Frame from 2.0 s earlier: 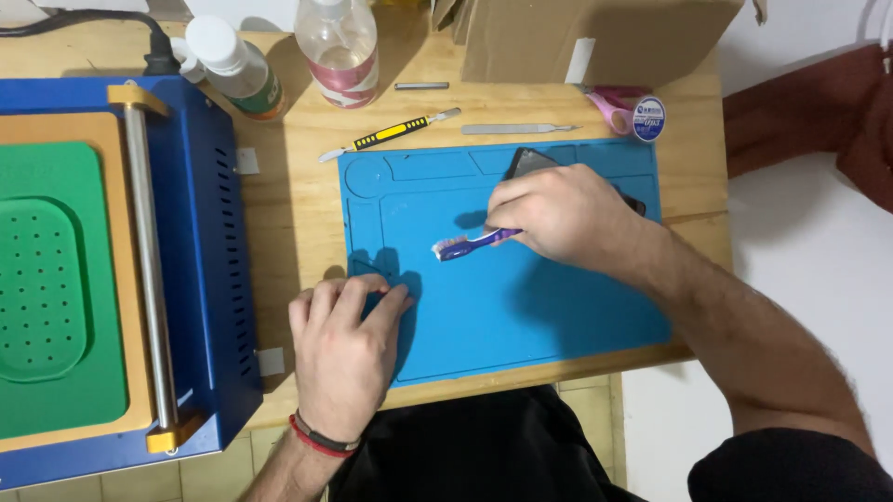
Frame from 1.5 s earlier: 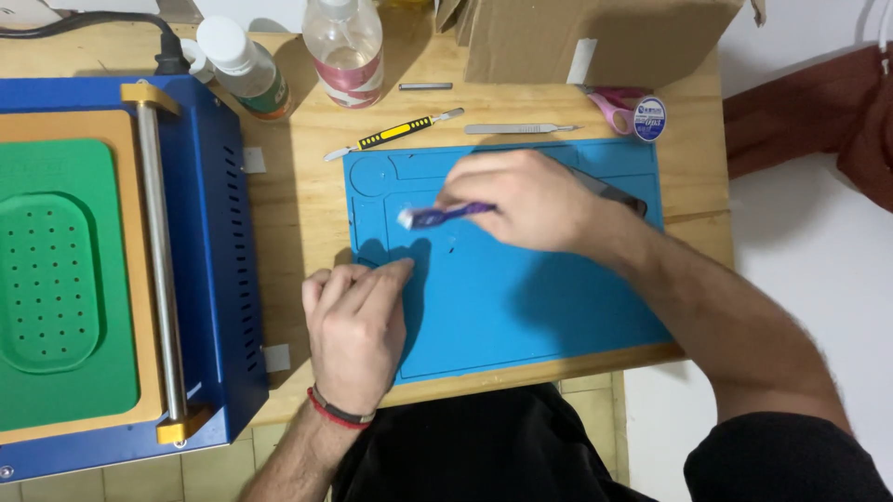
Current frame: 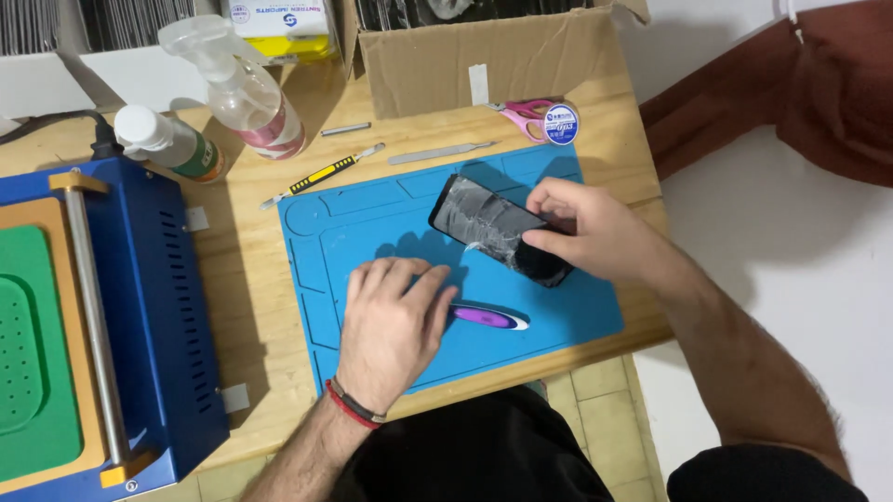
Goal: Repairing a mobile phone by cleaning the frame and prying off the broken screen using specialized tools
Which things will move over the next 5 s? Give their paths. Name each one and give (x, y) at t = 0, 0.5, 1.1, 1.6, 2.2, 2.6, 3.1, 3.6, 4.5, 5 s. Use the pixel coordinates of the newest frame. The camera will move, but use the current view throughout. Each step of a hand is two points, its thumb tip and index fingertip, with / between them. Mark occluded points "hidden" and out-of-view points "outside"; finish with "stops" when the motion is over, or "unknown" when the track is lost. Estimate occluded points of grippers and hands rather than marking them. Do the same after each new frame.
purple and white toothbrush: (455, 310) (486, 330) (495, 310) stops
cracked black phone screen: (502, 230) (466, 212) (409, 183) (279, 238) (255, 223) (227, 202) (386, 186) (472, 251) (348, 222) (332, 216)
silver metal scalpel: (441, 152) (441, 152) (441, 152) (435, 149) (493, 122) (494, 185) (541, 115) (457, 135) (515, 168) (513, 176)
left hand: (458, 294)/(450, 276) (509, 330)/(510, 329) (359, 211)/(408, 189) (289, 243)/(374, 209) (324, 215)/(417, 191) (261, 220)/(361, 159) (231, 288)/(402, 238) (345, 254)/(455, 275) (353, 214)/(440, 222) (414, 230)/(420, 224)
right hand: (531, 248)/(532, 225) (503, 205)/(497, 203) (477, 203)/(468, 183) (446, 149)/(447, 145) (480, 108)/(475, 105) (483, 184)/(486, 178) (501, 167)/(542, 142) (432, 219)/(489, 168) (513, 164)/(497, 151) (491, 189)/(502, 174)

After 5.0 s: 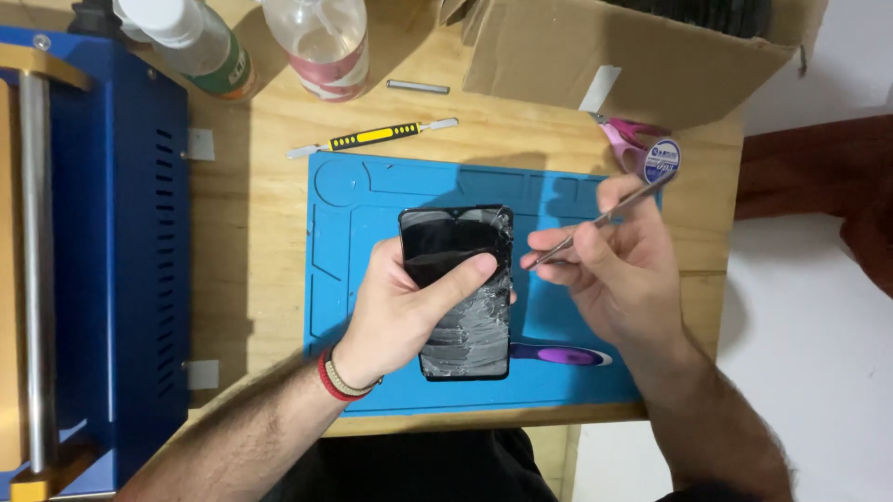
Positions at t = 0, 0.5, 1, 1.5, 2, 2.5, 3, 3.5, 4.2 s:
cracked black phone screen: (460, 293) (453, 285) (437, 268) (441, 260) (441, 253) (446, 251) (446, 254) (450, 260) (440, 241)
silver metal scalpel: (604, 219) (600, 225) (573, 229) (566, 229) (565, 221) (567, 233) stops
left hand: (488, 264)/(493, 254) (480, 249)/(478, 254) (457, 227)/(459, 229) (465, 219)/(453, 239) (462, 210)/(459, 203) (465, 213)/(464, 208) (467, 219)/(467, 208) (472, 220)/(470, 215) (458, 202)/(458, 197)
right hand: (582, 234)/(598, 218) (556, 242)/(573, 234) (542, 234)/(528, 243) (528, 236)/(519, 244) (532, 227)/(519, 234) (532, 236)/(522, 242) (527, 244)/(522, 247) (531, 244)/(522, 252) (540, 257)/(530, 268)

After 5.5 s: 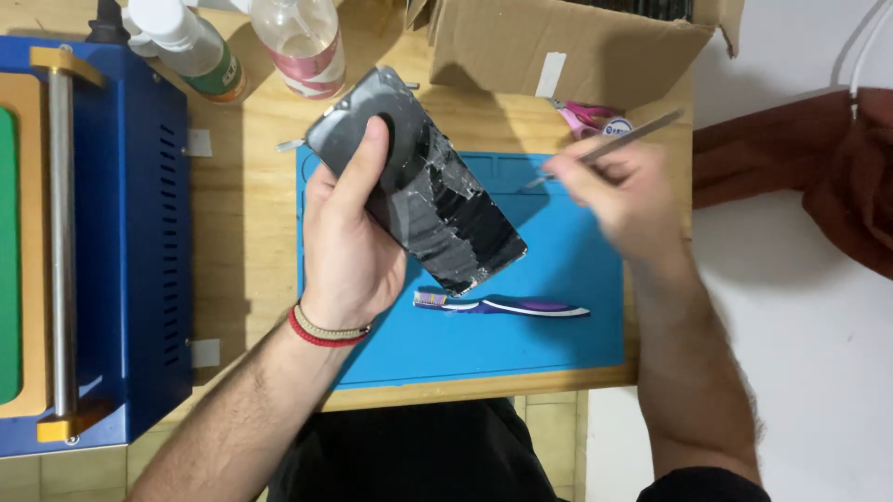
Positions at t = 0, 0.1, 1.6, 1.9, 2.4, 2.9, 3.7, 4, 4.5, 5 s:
cracked black phone screen: (416, 181) (420, 185) (546, 193) (519, 170) (511, 187) (511, 190) (508, 184) (499, 181) (491, 193) (454, 293)
silver metal scalpel: (604, 151) (615, 155) (713, 155) (736, 165) (665, 171) (666, 166) (662, 170) (619, 178) (645, 173) (567, 329)
left hand: (375, 127)/(397, 109) (374, 130)/(405, 117) (487, 251)/(481, 210) (487, 250)/(460, 187) (493, 251)/(471, 177) (494, 253)/(472, 178) (488, 242)/(472, 171) (481, 233)/(466, 169) (481, 239)/(464, 163) (453, 332)/(432, 256)
right hand: (553, 167)/(547, 178) (588, 155)/(581, 180) (711, 130)/(676, 121) (695, 167)/(678, 156) (615, 185)/(615, 178) (614, 177)/(617, 173) (595, 188)/(604, 179) (559, 191)/(570, 188) (573, 180)/(582, 184) (539, 327)/(535, 319)

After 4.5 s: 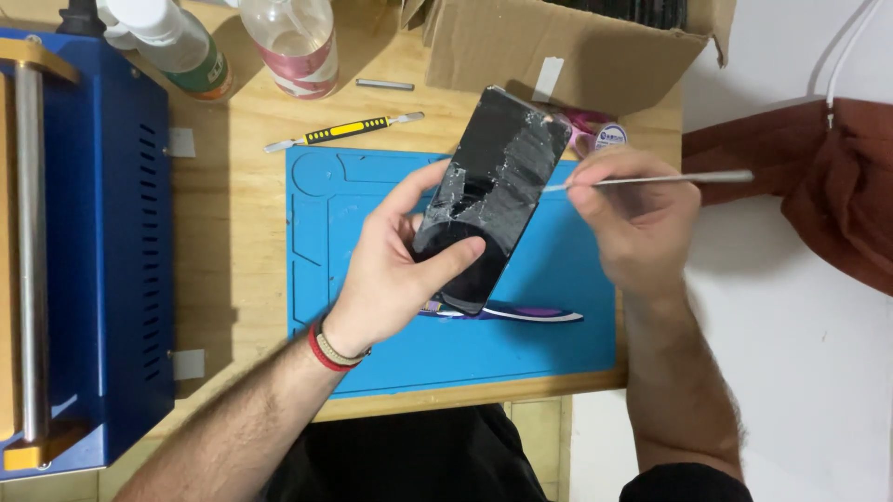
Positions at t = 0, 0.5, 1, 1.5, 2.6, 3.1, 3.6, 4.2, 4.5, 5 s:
cracked black phone screen: (490, 198) (451, 299) (437, 336) (439, 339) (468, 364) (471, 370) (497, 374) (487, 351) (434, 199) (453, 175)
silver metal scalpel: (645, 180) (567, 336) (525, 380) (527, 394) (547, 283) (547, 269) (584, 257) (563, 266) (565, 239) (552, 252)
left hand: (479, 245)/(462, 166) (450, 340)/(428, 261) (442, 382)/(403, 310) (443, 385)/(404, 313) (459, 411)/(453, 339) (455, 416)/(459, 344) (473, 425)/(469, 353) (419, 422)/(419, 290) (367, 328)/(353, 246) (415, 180)/(431, 122)
right hand: (573, 186)/(582, 189) (538, 333)/(534, 326) (513, 365)/(504, 360) (504, 370)/(504, 372) (484, 309)/(503, 297) (485, 262)/(508, 293) (568, 243)/(516, 291) (516, 300)/(514, 296) (517, 246)/(509, 218) (492, 265)/(508, 222)

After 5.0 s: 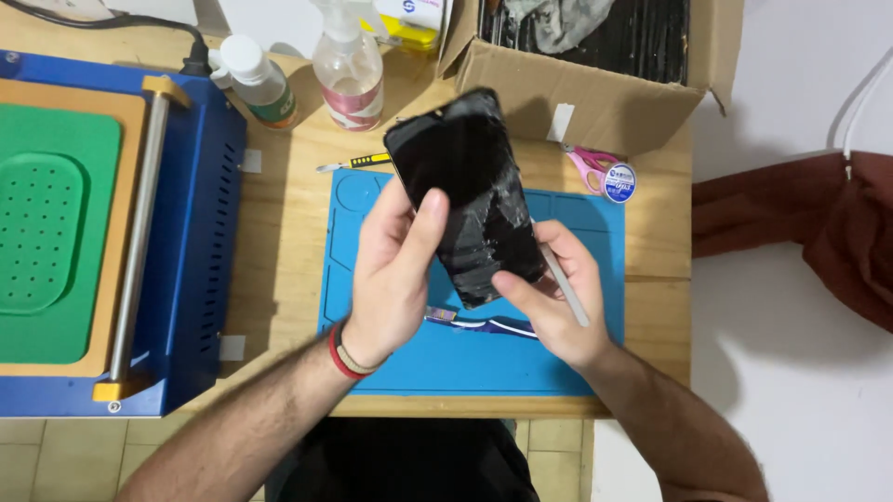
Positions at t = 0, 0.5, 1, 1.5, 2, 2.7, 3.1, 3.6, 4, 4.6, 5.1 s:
cracked black phone screen: (467, 197) (467, 254) (464, 244) (464, 246) (456, 248) (450, 245) (444, 233) (443, 236) (444, 239) (454, 234) (469, 226)
silver metal scalpel: (555, 272) (591, 191) (606, 227) (601, 225) (587, 222) (584, 223) (561, 228) (558, 221) (558, 225) (554, 224) (572, 215)
left hand: (432, 194)/(449, 149) (456, 197)/(465, 177) (457, 199)/(466, 182) (459, 203)/(462, 184) (468, 203)/(457, 182) (457, 194)/(447, 174) (447, 186)/(437, 169) (442, 185)/(432, 170) (442, 192)/(429, 182) (434, 183)/(440, 177) (431, 188)/(437, 168)
right hand: (500, 281)/(517, 243) (607, 210)/(580, 171) (562, 232)/(562, 228) (547, 231)/(549, 229) (541, 234)/(541, 231) (531, 235)/(534, 233) (505, 245)/(507, 240) (516, 230)/(515, 223) (514, 234)/(511, 228) (512, 235)/(512, 228) (538, 215)/(544, 213)

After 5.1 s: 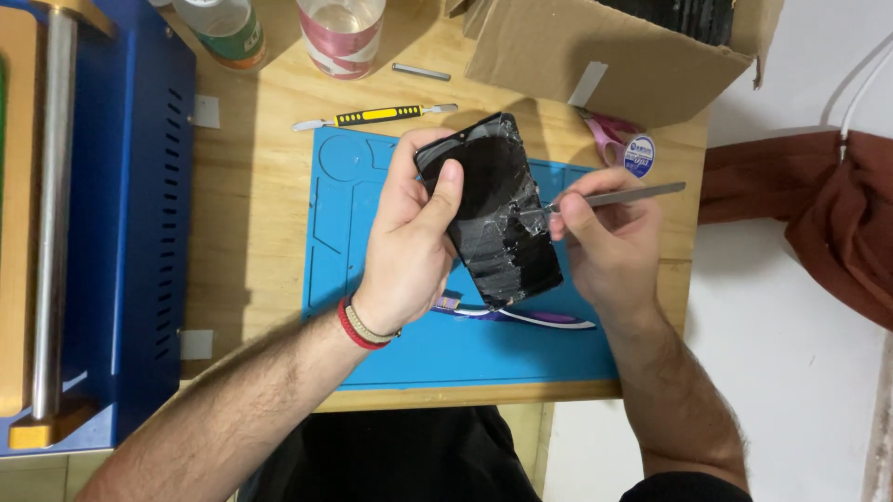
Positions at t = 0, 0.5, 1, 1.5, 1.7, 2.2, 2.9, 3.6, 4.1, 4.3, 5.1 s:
cracked black phone screen: (490, 211) (482, 210) (482, 206) (463, 178) (473, 190) (457, 198) (459, 193) (464, 197) (500, 252) (501, 249) (491, 261)
silver metal scalpel: (603, 199) (587, 205) (595, 208) (585, 229) (572, 247) (504, 275) (507, 269) (507, 265) (619, 208) (613, 193) (635, 178)
left hand: (447, 162)/(454, 138) (462, 164)/(468, 135) (445, 159)/(450, 132) (400, 161)/(388, 132) (408, 153)/(429, 125) (402, 149)/(417, 121) (447, 172)/(418, 120) (447, 175)/(424, 127) (512, 231)/(529, 195) (516, 230)/(532, 182) (507, 209)/(477, 204)
right hand: (564, 197)/(569, 194) (543, 204)/(558, 203) (556, 204)/(571, 204) (570, 225)/(577, 221) (551, 239)/(548, 242) (526, 298)/(487, 267) (518, 282)/(490, 258) (517, 273)/(495, 254) (607, 211)/(608, 206) (598, 192)/(598, 191) (611, 182)/(622, 173)

